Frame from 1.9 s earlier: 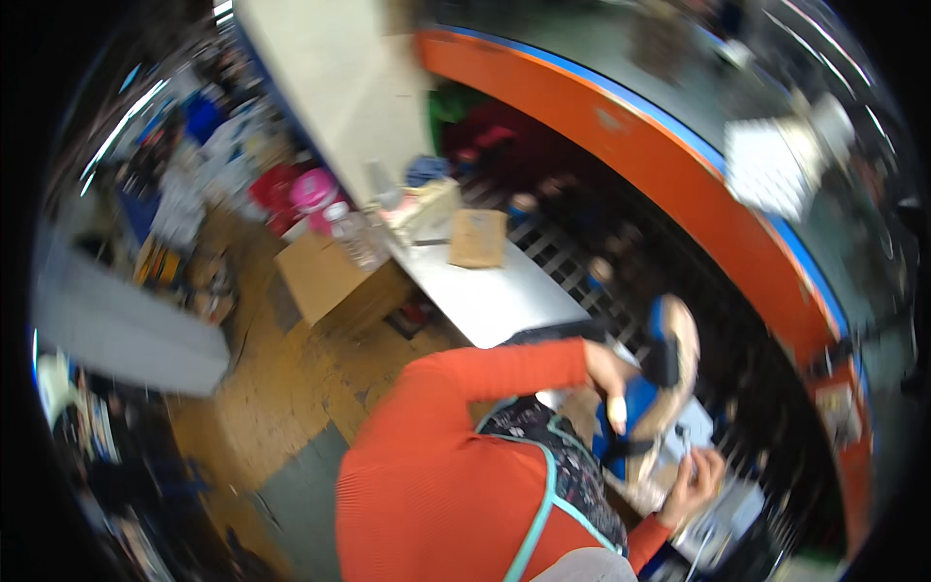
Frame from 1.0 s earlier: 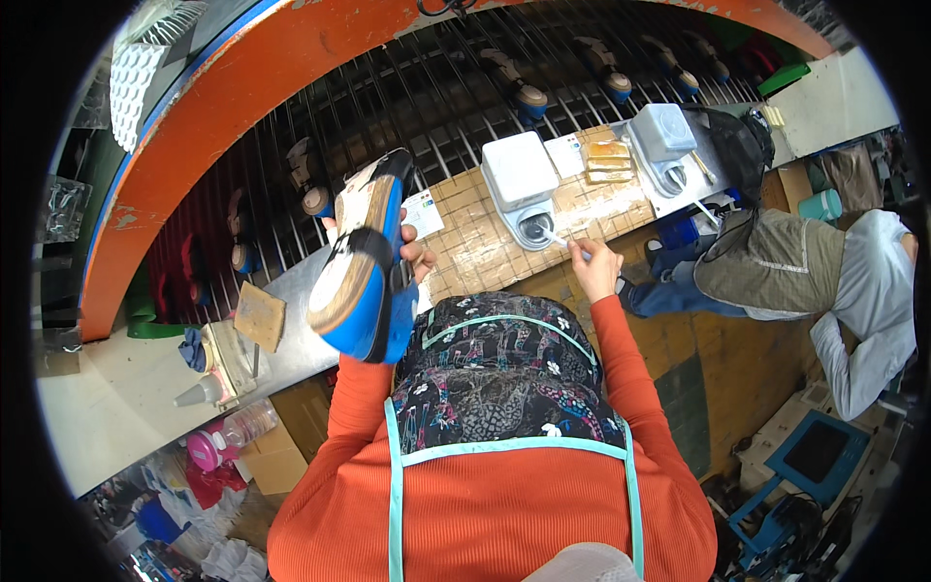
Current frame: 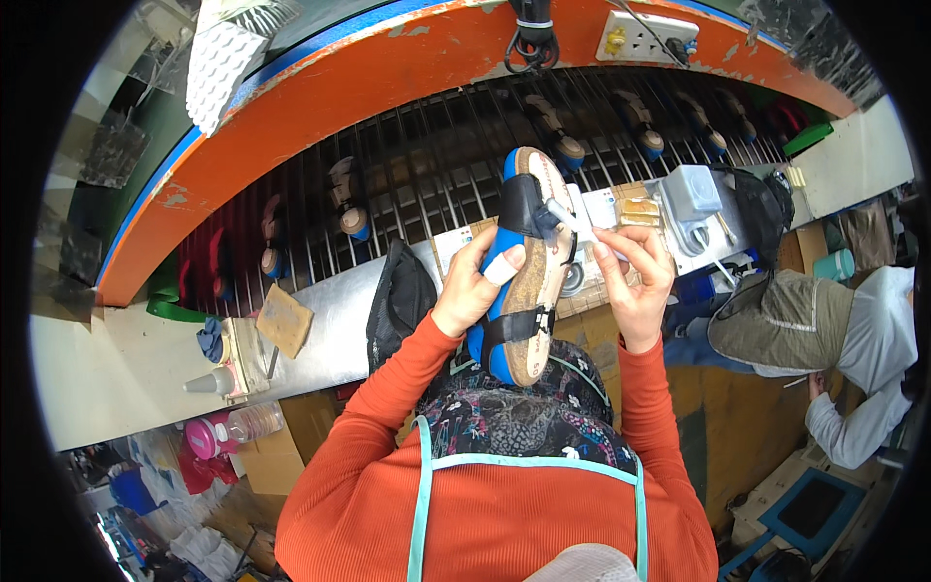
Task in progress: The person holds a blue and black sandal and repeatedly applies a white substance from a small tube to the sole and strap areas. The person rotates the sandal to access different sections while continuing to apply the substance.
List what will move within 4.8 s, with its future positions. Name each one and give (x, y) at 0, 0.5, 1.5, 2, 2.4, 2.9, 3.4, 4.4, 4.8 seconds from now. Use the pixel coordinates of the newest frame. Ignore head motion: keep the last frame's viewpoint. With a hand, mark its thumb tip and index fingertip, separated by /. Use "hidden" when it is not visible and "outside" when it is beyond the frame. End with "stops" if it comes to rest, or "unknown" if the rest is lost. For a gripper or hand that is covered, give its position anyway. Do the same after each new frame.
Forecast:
small white glue brush: (577, 226) (567, 183) (576, 231) (601, 215) (577, 257) (580, 235) (570, 273) (561, 290) (564, 289)
left hand: (520, 249)/(523, 237) (521, 257)/(504, 241) (518, 239)/(522, 238) (518, 239)/(536, 221) (513, 243)/(528, 229) (517, 249)/(525, 237) (518, 244)/(514, 233) (527, 232)/(509, 227) (526, 233)/(508, 225)
right hand: (596, 246)/(598, 228) (590, 206)/(593, 189) (603, 241)/(603, 227) (618, 239)/(618, 225) (599, 279)/(600, 264) (603, 261)/(609, 243) (596, 288)/(600, 273) (599, 296)/(594, 280) (595, 298)/(592, 283)

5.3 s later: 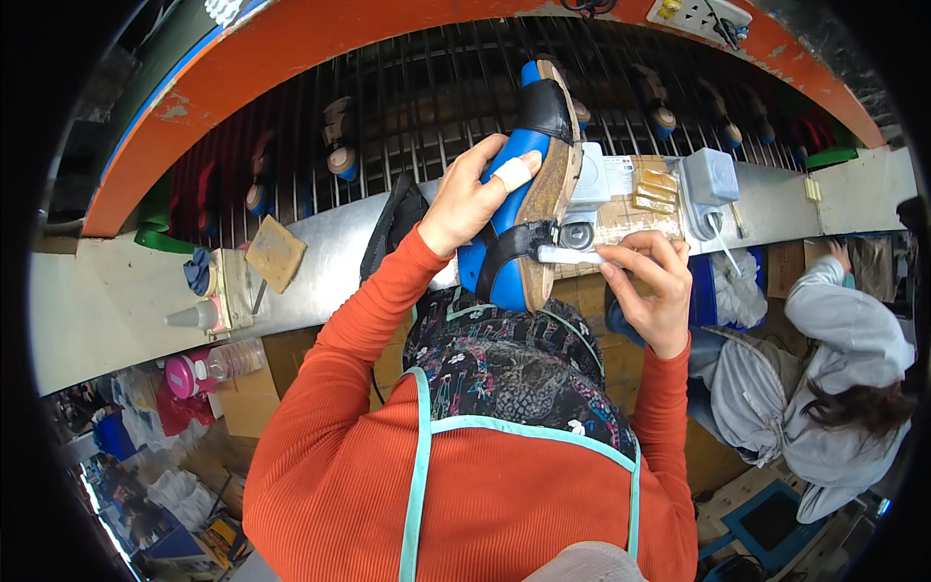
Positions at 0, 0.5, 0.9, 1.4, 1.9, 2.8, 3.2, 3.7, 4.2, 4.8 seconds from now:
blue and black sandal on a last: (527, 189) (563, 201) (550, 195) (524, 184) (511, 183) (523, 216) (506, 255) (533, 230) (582, 185) (576, 166)
small white glue brush: (570, 256) (598, 215) (591, 241) (582, 263) (572, 248) (585, 253) (570, 251) (586, 228) (630, 147) (614, 121)
left hand: (534, 159)/(523, 163) (529, 167)/(541, 159) (517, 164)/(529, 159) (515, 164)/(507, 158) (514, 166)/(501, 158) (526, 152)/(557, 164) (547, 220)/(582, 228) (527, 172)/(566, 192) (540, 170)/(559, 165) (505, 175)/(530, 164)
right hand: (605, 267)/(604, 252) (627, 237)/(628, 222) (608, 262)/(606, 247) (607, 284)/(609, 271) (603, 267)/(606, 249) (608, 265)/(609, 245) (597, 250)/(593, 232) (616, 251)/(617, 233) (649, 185)/(654, 172) (627, 156)/(633, 143)

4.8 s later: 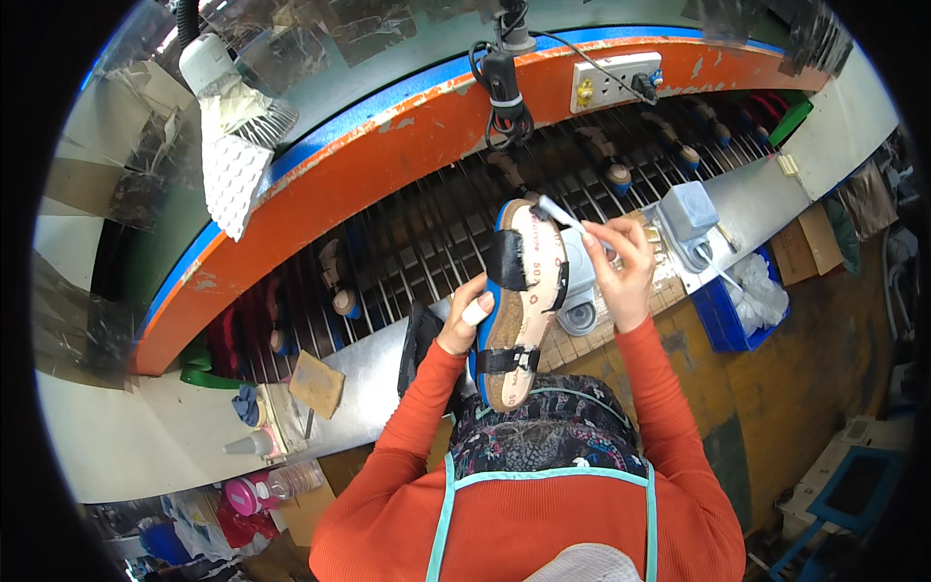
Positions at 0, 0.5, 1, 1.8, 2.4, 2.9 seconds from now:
blue and black sandal on a last: (519, 303) (438, 273) (421, 251) (421, 243) (421, 243) hidden
small white glue brush: (564, 218) (557, 272) (569, 236) (585, 254) (597, 268) (599, 317)
blue and black sandal on a last: (509, 175) (509, 175) (509, 175) (527, 212) (531, 330) (406, 334)
left hand: (487, 299)/(510, 276) (423, 274)/(456, 262) (427, 265)/(433, 257) (441, 270)/(459, 268) (503, 329)/(534, 317) (431, 395)/(357, 289)
right hand: (584, 245)/(586, 232) (571, 289)/(570, 276) (578, 251)/(576, 246) (511, 213)/(520, 187) (587, 302)/(588, 287) (610, 324)/(615, 326)

